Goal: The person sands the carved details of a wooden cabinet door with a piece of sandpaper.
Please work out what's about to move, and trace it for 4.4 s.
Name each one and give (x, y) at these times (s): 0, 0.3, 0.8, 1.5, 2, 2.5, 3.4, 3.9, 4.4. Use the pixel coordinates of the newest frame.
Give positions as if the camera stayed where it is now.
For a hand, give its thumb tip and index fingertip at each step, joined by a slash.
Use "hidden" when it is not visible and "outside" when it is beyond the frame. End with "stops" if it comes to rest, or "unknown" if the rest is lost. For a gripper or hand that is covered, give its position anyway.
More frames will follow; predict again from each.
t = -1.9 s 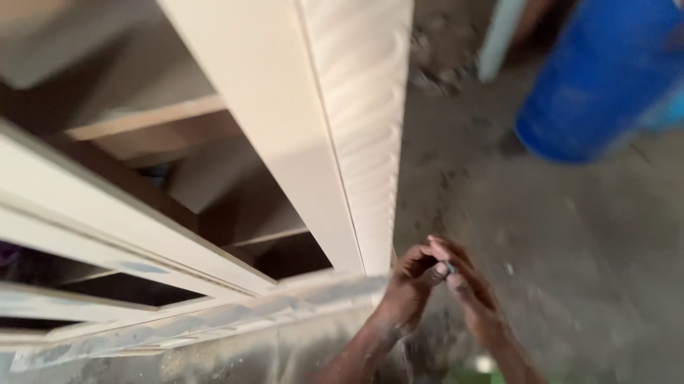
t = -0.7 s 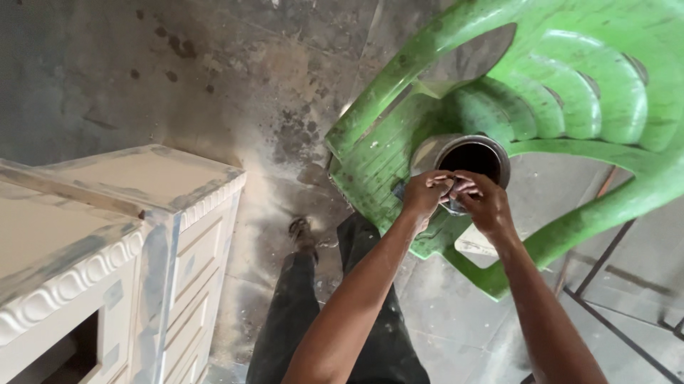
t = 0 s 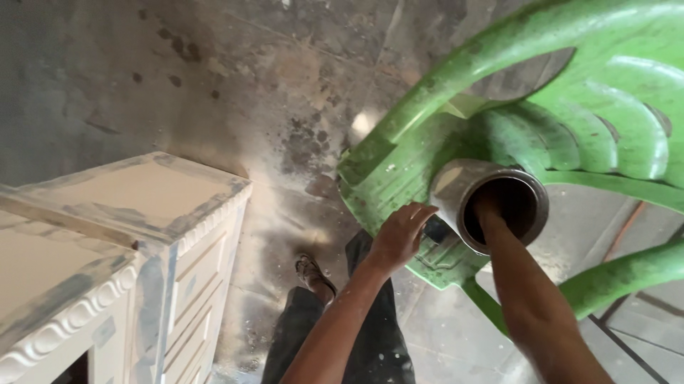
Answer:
left hand: (421, 226)/(436, 207) (410, 219)/(423, 199) (384, 260)/(395, 250) (409, 269)/(424, 248) (404, 267)/(422, 250) (369, 285)/(383, 269) outside unknown
right hand: (471, 200)/(471, 194) (479, 187)/(480, 183) (496, 230)/(499, 210) (454, 195)/(458, 175) (498, 202)/(496, 187) (510, 230)/(514, 207) (28, 380)/(29, 346) unknown

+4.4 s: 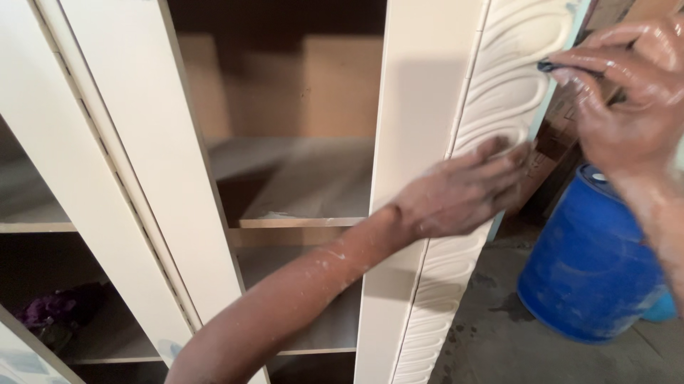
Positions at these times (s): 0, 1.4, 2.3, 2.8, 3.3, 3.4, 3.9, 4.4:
small folded dark sandpaper: (547, 66) (525, 84) (545, 105) (564, 102) (533, 114) (500, 125) (546, 93) (522, 99)
left hand: (494, 209)/(508, 189) (507, 213)/(518, 191) (501, 222)/(521, 202) (506, 221)/(520, 201) (506, 221)/(523, 200) (507, 219)/(521, 195) (505, 221)/(516, 202) (504, 222)/(511, 200)
right hand: (556, 72)/(561, 69) (515, 84)/(500, 76) (549, 113)/(539, 97) (551, 113)/(541, 92) (473, 124)/(469, 116) (471, 129)/(464, 124) (552, 101)/(539, 93) (528, 107)/(523, 103)

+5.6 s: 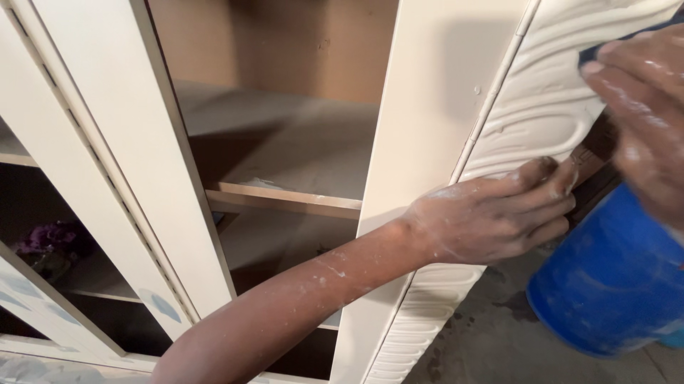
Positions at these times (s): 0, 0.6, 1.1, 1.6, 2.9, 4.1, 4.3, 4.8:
small folded dark sandpaper: (593, 54) (516, 71) (489, 115) (521, 121) (587, 132) (554, 115) hidden hidden
left hand: (520, 238)/(550, 216) (506, 239)/(539, 217) (493, 255)/(531, 232) (502, 249)/(512, 223) (502, 245)/(512, 221) (490, 251)/(515, 230) (487, 256)/(519, 237) (490, 253)/(506, 228)
right hand: (524, 115)/(510, 89) (505, 128)/(498, 112) (512, 140)/(492, 127) (527, 153)/(507, 133) (609, 143)/(599, 135) (531, 159)/(516, 146) (519, 160)/(495, 148) (487, 169)/(475, 152)

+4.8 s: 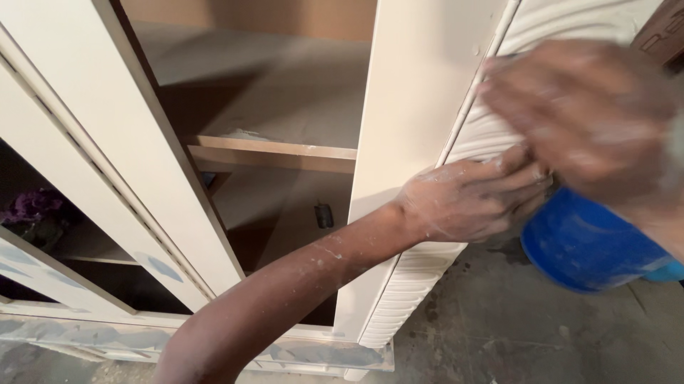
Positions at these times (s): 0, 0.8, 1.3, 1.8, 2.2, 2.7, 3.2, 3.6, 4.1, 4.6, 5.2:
small folded dark sandpaper: hidden hidden hidden (605, 42) (612, 49) (584, 82) (569, 86) (557, 89) (544, 93) hidden hidden
left hand: (507, 201)/(527, 173) (507, 199)/(520, 177) (506, 202)/(519, 182) (510, 205)/(511, 182) (501, 205)/(518, 188) (487, 201)/(516, 195) (496, 193)/(520, 183) (498, 197)/(528, 185) (499, 199)/(509, 185) (493, 206)/(499, 192) (470, 236)/(487, 211)
right hand: (517, 101)/(504, 81) (522, 128)/(507, 114) (532, 137)/(521, 116) (496, 146)/(469, 123) (569, 126)/(536, 101) (540, 151)/(508, 124) (573, 123)/(557, 113) (582, 108)/(568, 112) (559, 124)/(544, 112) (589, 116)/(573, 120) (515, 132)/(510, 129)

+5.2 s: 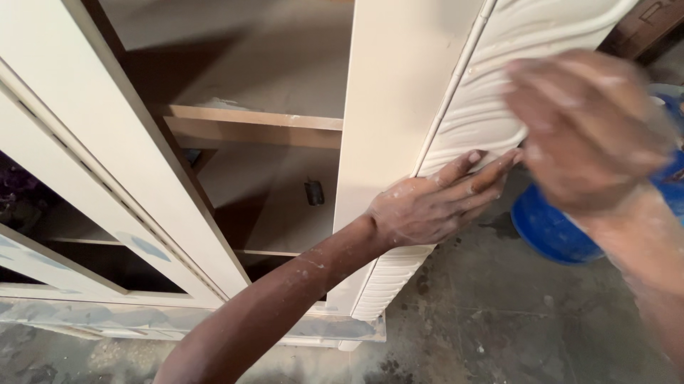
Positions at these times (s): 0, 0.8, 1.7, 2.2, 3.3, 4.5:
small folded dark sandpaper: hidden (576, 63) (505, 86) (476, 95) hidden (517, 114)
left hand: (462, 208)/(480, 182) (459, 204)/(475, 187) (456, 211)/(458, 196) (450, 221)/(451, 208) (465, 212)/(476, 192) (475, 207)/(482, 183)
right hand: (513, 91)/(508, 88) (543, 105)/(534, 92) (486, 130)/(476, 121) (474, 143)/(449, 130) (489, 146)/(488, 135) (541, 127)/(534, 128)

